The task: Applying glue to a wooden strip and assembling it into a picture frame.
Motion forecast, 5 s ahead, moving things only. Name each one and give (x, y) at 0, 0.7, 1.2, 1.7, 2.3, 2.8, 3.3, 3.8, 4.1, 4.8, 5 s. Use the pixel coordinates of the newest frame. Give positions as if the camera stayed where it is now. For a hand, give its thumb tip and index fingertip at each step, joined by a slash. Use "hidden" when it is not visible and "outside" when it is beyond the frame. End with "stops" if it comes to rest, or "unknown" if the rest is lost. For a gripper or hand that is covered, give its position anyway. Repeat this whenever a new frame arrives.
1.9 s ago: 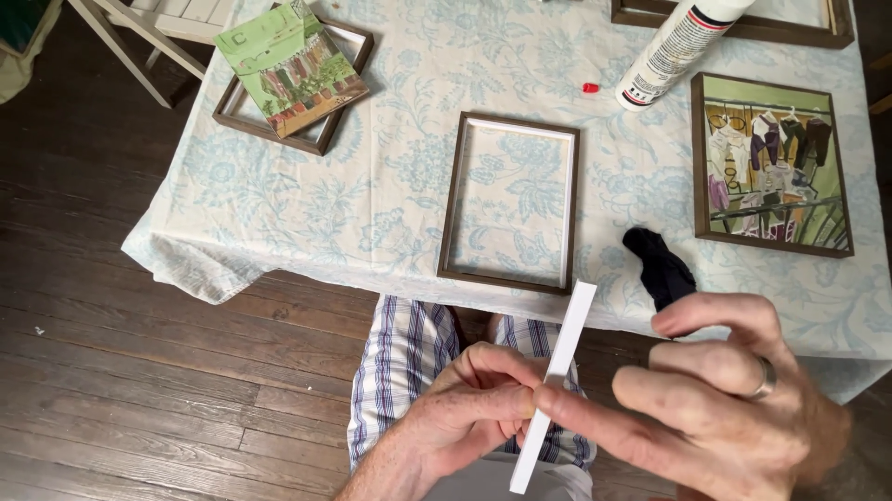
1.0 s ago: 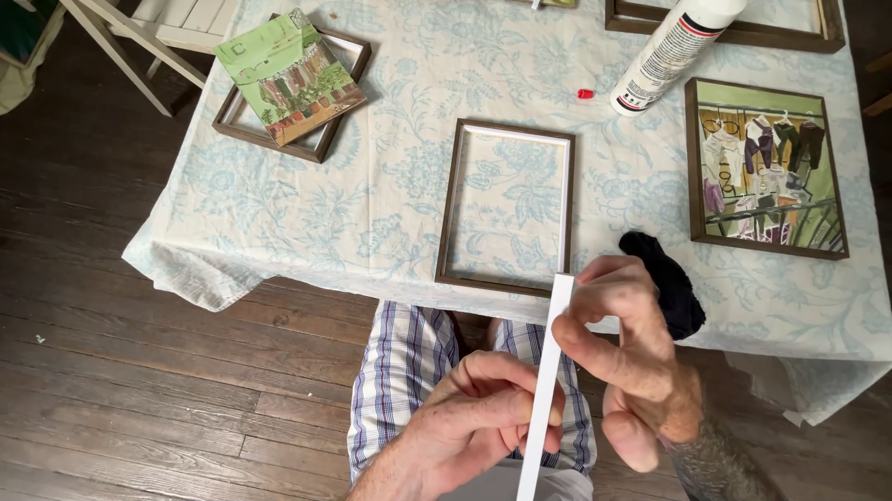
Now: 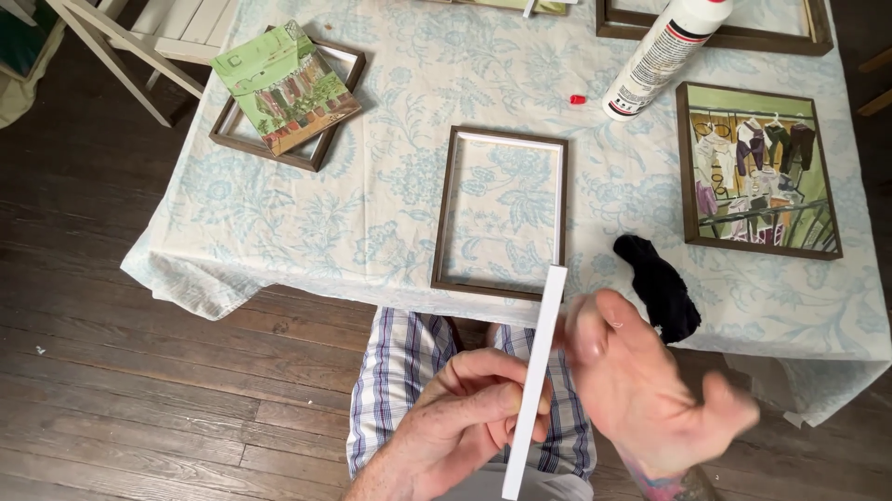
thin white wooden strip: (534, 383) (523, 372) (524, 249) (500, 255) (490, 261) (489, 264) (494, 267) (497, 272) stops
left hand: (517, 397)/(532, 378) (504, 384)/(514, 361) (519, 255)/(526, 251) (504, 255)/(510, 257) (495, 260)/(501, 262) (493, 263)/(498, 266) (496, 269)/(505, 269) (498, 273)/(508, 273) (497, 275)/(506, 278) stops
right hand: (731, 382)/(607, 297) (627, 384)/(630, 249) (585, 239)/(586, 181) (557, 249)/(544, 209) (547, 254)/(532, 214) (545, 259)/(530, 219) (546, 285)/(521, 232) (554, 303)/(525, 242) (554, 304)/(529, 253) (558, 278)/(546, 253) (558, 278)/(545, 248)

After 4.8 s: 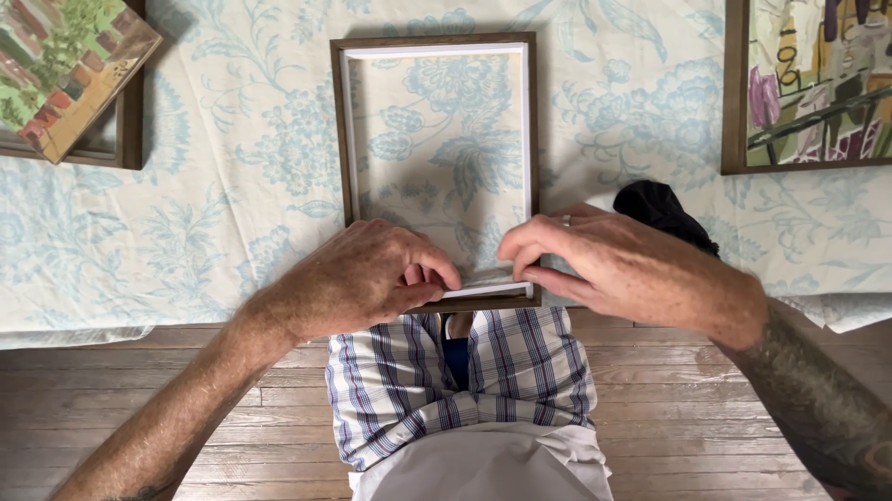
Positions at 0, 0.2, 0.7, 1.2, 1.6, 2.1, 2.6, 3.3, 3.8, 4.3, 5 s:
thin white wooden strip: (449, 292) (448, 293) (447, 290) (446, 293) (447, 298) (448, 300) (451, 302) (445, 304) (446, 302) (451, 315) (451, 315)
empty brown wooden picture frame: (440, 173) (438, 171) (438, 171) (439, 173) (439, 172) (439, 171) (440, 174) (443, 177) (443, 176) (443, 199) (443, 199)
left hand: (450, 297)/(458, 298) (447, 293)/(458, 294) (448, 295)/(458, 295) (445, 295)/(459, 293) (443, 297)/(456, 301) (447, 297)/(456, 311) (449, 324)/(448, 305) (400, 319)/(397, 282) (373, 304)/(391, 296) outside/(279, 328) outside
right hand: (533, 290)/(511, 261) (532, 293)/(507, 260) (527, 287)/(510, 260) (532, 321)/(509, 276) (531, 320)/(518, 293) (524, 316)/(523, 300) (528, 308)/(519, 306) (543, 309)/(525, 306) (514, 322)/(502, 299) outside/(407, 463) outside

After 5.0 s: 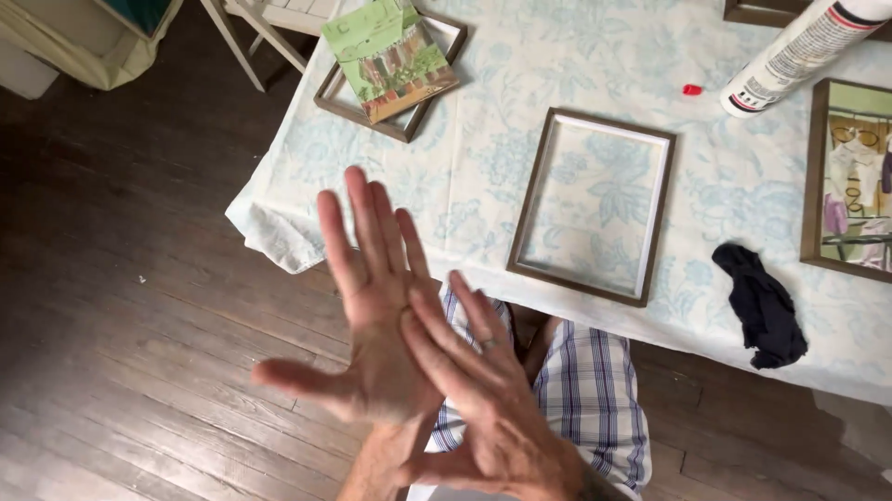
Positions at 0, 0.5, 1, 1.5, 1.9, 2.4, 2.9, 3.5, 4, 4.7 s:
left hand: (266, 385)/(316, 203) (195, 373)/(245, 192) (434, 336)/(404, 242) (487, 330)/(497, 323) (380, 328)/(488, 327) (423, 352)/(451, 349) (336, 361)/(448, 329) (301, 382)/(373, 281) (271, 393)/(333, 279) (222, 418)/(279, 270)
right hand: (399, 493)/(418, 324) outside/(393, 356) (536, 312)/(434, 287) (588, 340)/(472, 328) (529, 374)/(445, 341) (475, 400)/(433, 356) (437, 407)/(422, 377) (427, 361)/(428, 363) (416, 342)/(421, 385) (334, 492)/(338, 355)

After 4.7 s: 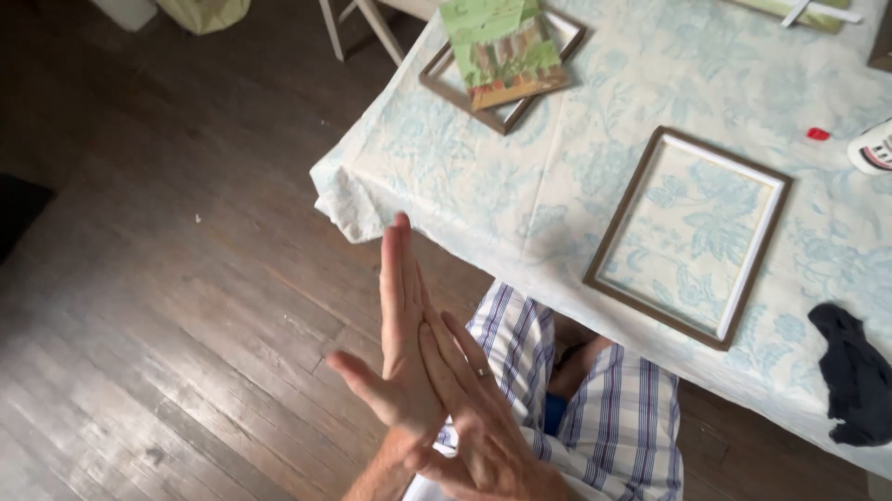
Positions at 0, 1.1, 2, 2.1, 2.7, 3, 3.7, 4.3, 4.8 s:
thin white wooden strip: (658, 312) (658, 312) (658, 312) (658, 312) hidden hidden (674, 294) (667, 260) (675, 273)
empty brown wooden picture frame: (690, 235) (690, 235) (690, 235) (690, 235) (690, 235) (690, 235) (717, 204) (719, 236) (727, 272)
left hand: (331, 360)/(392, 228) (356, 338)/(409, 229) (446, 202)/(442, 149) (542, 204)/(547, 173) (763, 278)/(796, 249) (840, 341)/(862, 327) (651, 188)/(662, 162) (646, 259)/(659, 219) (666, 246)/(654, 223)
right hand: (415, 456)/(421, 323) (410, 471)/(417, 319) (541, 436)/(549, 431) (575, 423)/(575, 413) (826, 356)/(774, 295) (829, 391)/(770, 330) (793, 261)/(857, 222) (729, 282)/(795, 230) (740, 272)/(780, 217)

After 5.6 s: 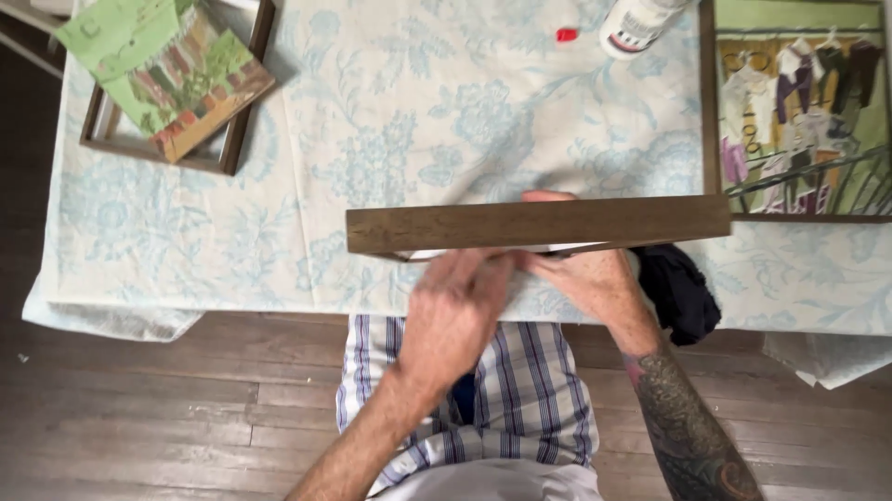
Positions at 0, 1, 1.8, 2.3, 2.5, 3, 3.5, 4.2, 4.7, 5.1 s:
thin white wooden strip: hidden hidden hidden hidden (465, 248) (453, 254) (487, 235) hidden hidden hidden
empty brown wooden picture frame: (516, 234) (511, 231) (512, 227) (522, 214) (517, 215) (526, 216) (517, 178) (554, 184) (546, 187) (541, 188)
black cloth rag: (677, 291) (677, 291) (677, 291) (677, 291) (677, 291) (677, 291) (648, 263) (629, 271) (595, 277) (575, 281)
left hand: (506, 276)/(512, 262) (494, 253)/(499, 245) (491, 255)/(497, 249) (479, 265)/(492, 251) (426, 294)/(417, 280) (417, 253)/(400, 241) (440, 267)/(411, 266) (441, 267)/(424, 250) (443, 265)/(422, 253) (444, 265)/(420, 264)
right hand: (513, 251)/(529, 188) (536, 255)/(550, 233) (533, 256)/(542, 221) (505, 266)/(498, 248) (483, 260)/(478, 241) (438, 253)/(430, 235) (626, 251)/(628, 233) (543, 236)/(534, 217) (508, 264)/(497, 242) (495, 275)/(480, 251)

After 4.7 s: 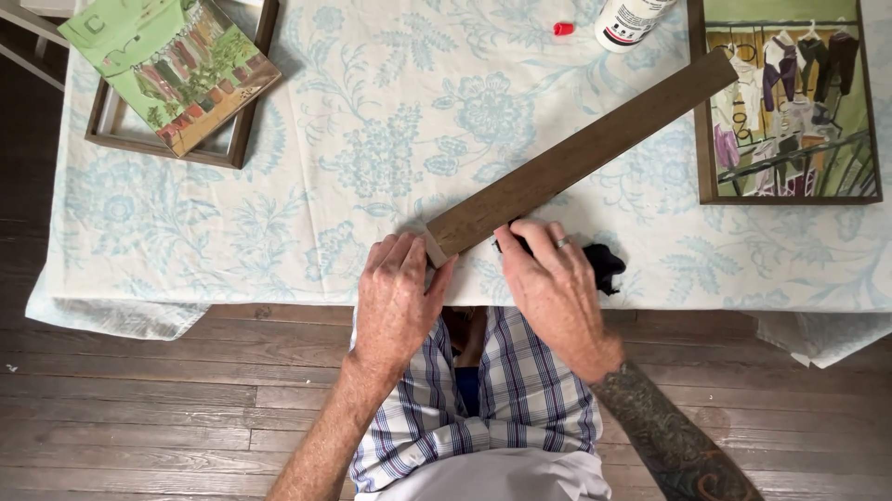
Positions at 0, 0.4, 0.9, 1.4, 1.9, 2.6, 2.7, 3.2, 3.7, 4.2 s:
empty brown wooden picture frame: (548, 177) (543, 178) (546, 180) (556, 169) (558, 165) (556, 164) (558, 167) (558, 163) (563, 161) (532, 172)
black cloth rag: (596, 263) (578, 268) (586, 267) (611, 259) (572, 275) (563, 276) (577, 273) (557, 241) (562, 277) (552, 274)
left hand: (451, 255)/(430, 243) (452, 254)/(429, 254) (449, 254)/(428, 256) (450, 257)/(428, 249) (440, 269)/(431, 230) (441, 269)/(430, 235) (441, 267)/(428, 235) (442, 268)/(427, 234) (440, 270)/(432, 216) (434, 274)/(421, 241)
right hand: (513, 253)/(501, 232) (501, 264)/(486, 240) (505, 263)/(486, 235) (530, 244)/(517, 219) (487, 269)/(473, 246) (486, 278)/(463, 252) (501, 273)/(476, 244) (561, 231)/(541, 196) (482, 281)/(461, 250) (480, 285)/(451, 268)

